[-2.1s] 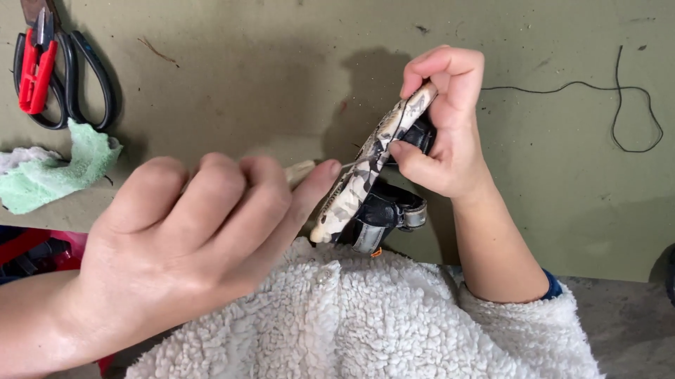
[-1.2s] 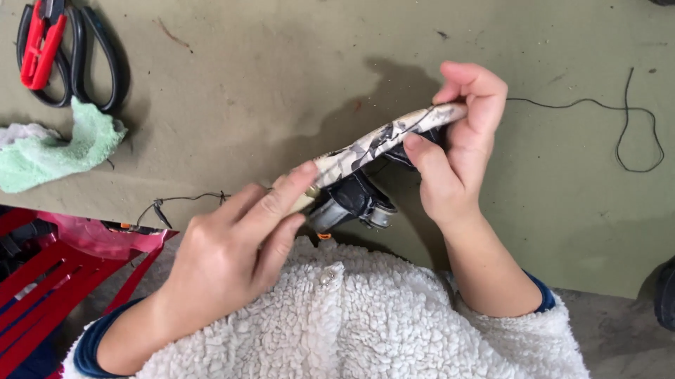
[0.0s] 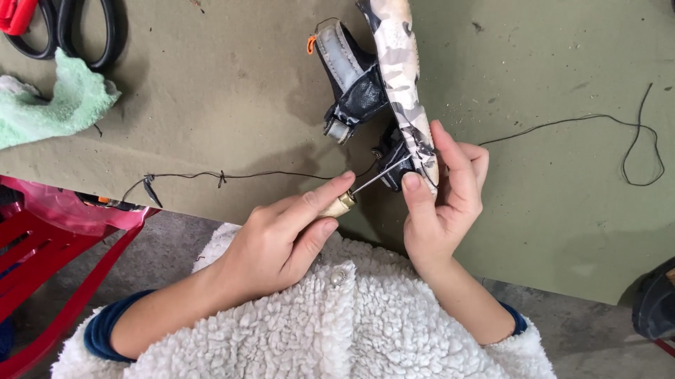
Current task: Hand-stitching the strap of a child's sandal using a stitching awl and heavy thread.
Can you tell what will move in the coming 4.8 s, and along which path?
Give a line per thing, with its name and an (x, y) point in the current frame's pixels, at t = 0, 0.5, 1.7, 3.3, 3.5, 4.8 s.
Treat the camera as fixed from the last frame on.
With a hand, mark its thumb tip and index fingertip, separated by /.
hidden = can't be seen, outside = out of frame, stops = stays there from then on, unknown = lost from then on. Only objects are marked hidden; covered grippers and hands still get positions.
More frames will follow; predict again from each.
child's sandal with camouflage sole: (388, 95) (382, 92) (386, 93) (383, 128) (392, 120) (397, 120)
wooden-handled stitching awl: (344, 201) (344, 201) (351, 201) hidden (268, 12) (284, 74)
heavy black thread: (548, 124) (543, 123) (547, 122) (568, 122) (582, 122) (671, 134)
right hand: (410, 173)/(439, 129) (405, 173)/(435, 129) (408, 174)/(437, 133) (447, 159)/(448, 119) (457, 152)/(464, 112) (503, 114)/(496, 119)

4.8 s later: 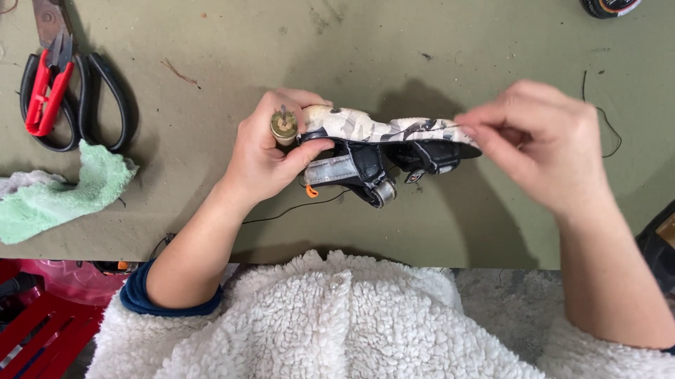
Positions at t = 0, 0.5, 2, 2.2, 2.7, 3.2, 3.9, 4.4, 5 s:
child's sandal with camouflage sole: (382, 142) (387, 146) (367, 160) (370, 159) (382, 164) (376, 167) (387, 159) stops
wooden-handled stitching awl: (284, 124) (289, 135) (275, 168) (277, 165) (286, 154) (289, 156) (290, 145) stops
heavy black thread: (601, 111) (551, 103) (514, 122) (514, 122) (530, 119) (560, 116) (557, 112) (550, 118) (550, 118)
left hand: (330, 140)/(298, 128) (335, 144)/(303, 134) (314, 155)/(292, 166) (315, 154)/(293, 164) (328, 164)/(301, 157) (329, 165)/(303, 158) (335, 159)/(306, 151) stops
right hand: (467, 121)/(462, 125) (487, 137)/(466, 137) (398, 220)/(403, 195) (404, 216)/(405, 195) (456, 171)/(463, 160) (408, 145)/(420, 144) (491, 142)/(465, 145) (487, 156)/(456, 149) (483, 162)/(452, 157)

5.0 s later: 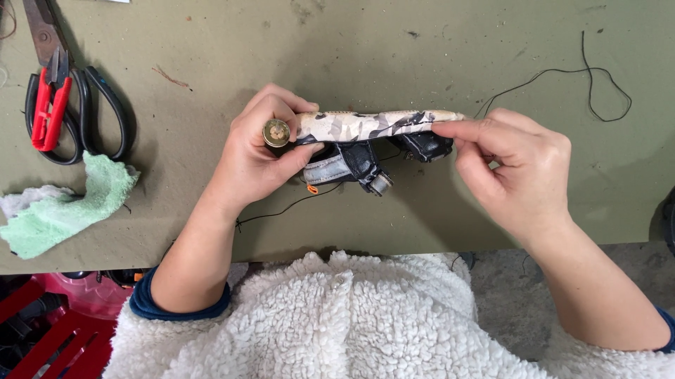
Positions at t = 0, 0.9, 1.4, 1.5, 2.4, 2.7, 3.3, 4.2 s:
child's sandal with camouflage sole: (374, 137) (370, 140) (369, 144) (366, 143) (367, 142) (368, 147) (373, 129) (350, 126)
wooden-handled stitching awl: (276, 133) (276, 134) (282, 143) (283, 139) (281, 132) (283, 139) (279, 133) (244, 91)
left hand: (321, 141)/(292, 138) (320, 143)/(291, 140) (319, 146)/(296, 141) (318, 146)/(297, 139) (319, 146)/(294, 139) (320, 149)/(295, 144) (316, 132)/(290, 128) (277, 86)/(263, 95)
right hand: (473, 130)/(440, 128) (461, 121)/(437, 122) (421, 116)/(448, 140) (423, 113)/(451, 139) (429, 129)/(433, 121) (426, 132)/(434, 127) (470, 113)/(455, 91) (618, 41)/(654, 5)

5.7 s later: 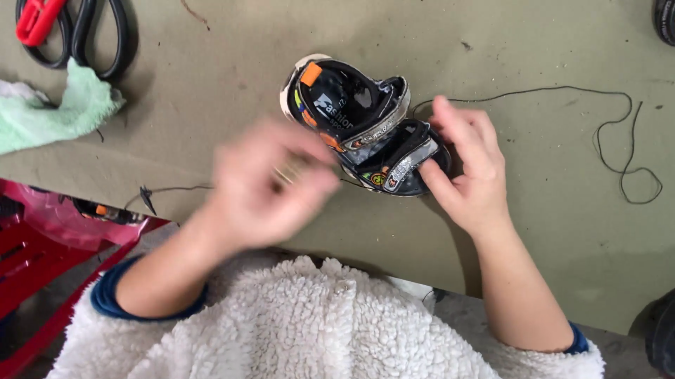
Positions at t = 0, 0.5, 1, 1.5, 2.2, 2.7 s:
child's sandal with camouflage sole: (365, 126) (365, 128) (367, 124) (367, 122) (346, 116) (335, 176)
wooden-handled stitching awl: (289, 173) (390, 208) (380, 202) (377, 200) (331, 172) (359, 256)
left hand: (320, 159)/(323, 152) (368, 202)/(404, 161) (363, 193)/(389, 159) (363, 191)/(378, 165) (352, 185)/(349, 175) (348, 230)/(370, 222)
right hand: (432, 157)/(444, 102) (422, 141)/(420, 124) (409, 131)/(418, 123) (413, 138)/(418, 125) (474, 140)/(457, 107) (450, 168)/(431, 150)

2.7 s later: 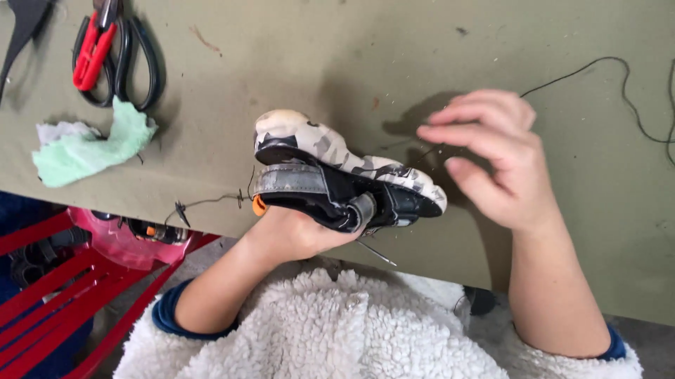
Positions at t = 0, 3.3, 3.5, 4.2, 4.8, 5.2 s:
child's sandal with camouflage sole: (343, 174) (357, 133) (357, 133) (357, 133) (353, 143) (347, 138)
wooden-handled stitching awl: (371, 249) (122, 64) (251, 159) (332, 182) (349, 186) (353, 187)
left hand: (359, 225)/(380, 215) (152, 123)/(152, 65) (242, 205)/(231, 172) (310, 217)/(318, 183) (329, 225)/(351, 190) (344, 226)/(364, 201)
right hand: (451, 151)/(428, 135) (474, 145)/(474, 120) (506, 120)/(513, 93) (456, 158)/(464, 153) (419, 150)/(429, 137) (429, 146)/(428, 151)

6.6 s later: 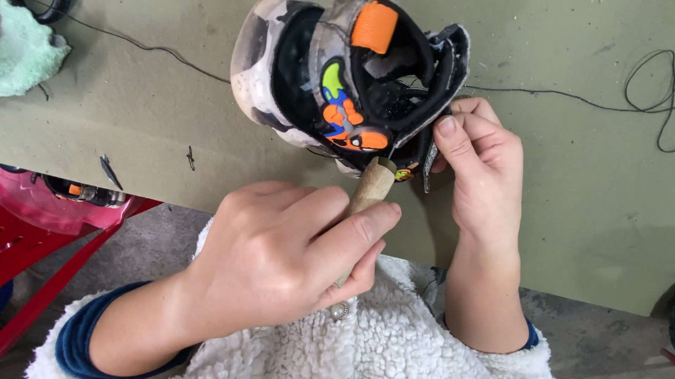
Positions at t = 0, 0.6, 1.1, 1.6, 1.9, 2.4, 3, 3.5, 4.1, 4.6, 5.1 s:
child's sandal with camouflage sole: (356, 89) (353, 88) (351, 85) (352, 88) (353, 90) (353, 90) (344, 95) (337, 91) (332, 90) (337, 100) (349, 96)
wooden-handled stitching awl: (378, 176) (373, 170) (369, 181) (376, 179) (377, 180) (372, 180) (365, 180) (351, 170) (333, 162) (331, 159) (351, 143)
left hand: (364, 224)/(383, 215) (362, 217)/(379, 203) (354, 236)/(373, 216) (373, 230)/(384, 208) (375, 232)/(385, 210) (372, 236)/(382, 211) (360, 234)/(371, 213) (331, 218)/(358, 201) (317, 201)/(334, 193) (326, 199)/(339, 191) (311, 189)/(345, 144)
right hand: (443, 120)/(429, 142) (443, 121)/(428, 141) (442, 120)/(430, 142) (442, 120)/(430, 143) (441, 122)/(430, 143) (438, 122)/(426, 144) (431, 120)/(423, 143) (417, 113)/(421, 150) (434, 121)/(427, 130) (405, 120)/(421, 93) (408, 152)/(438, 102)

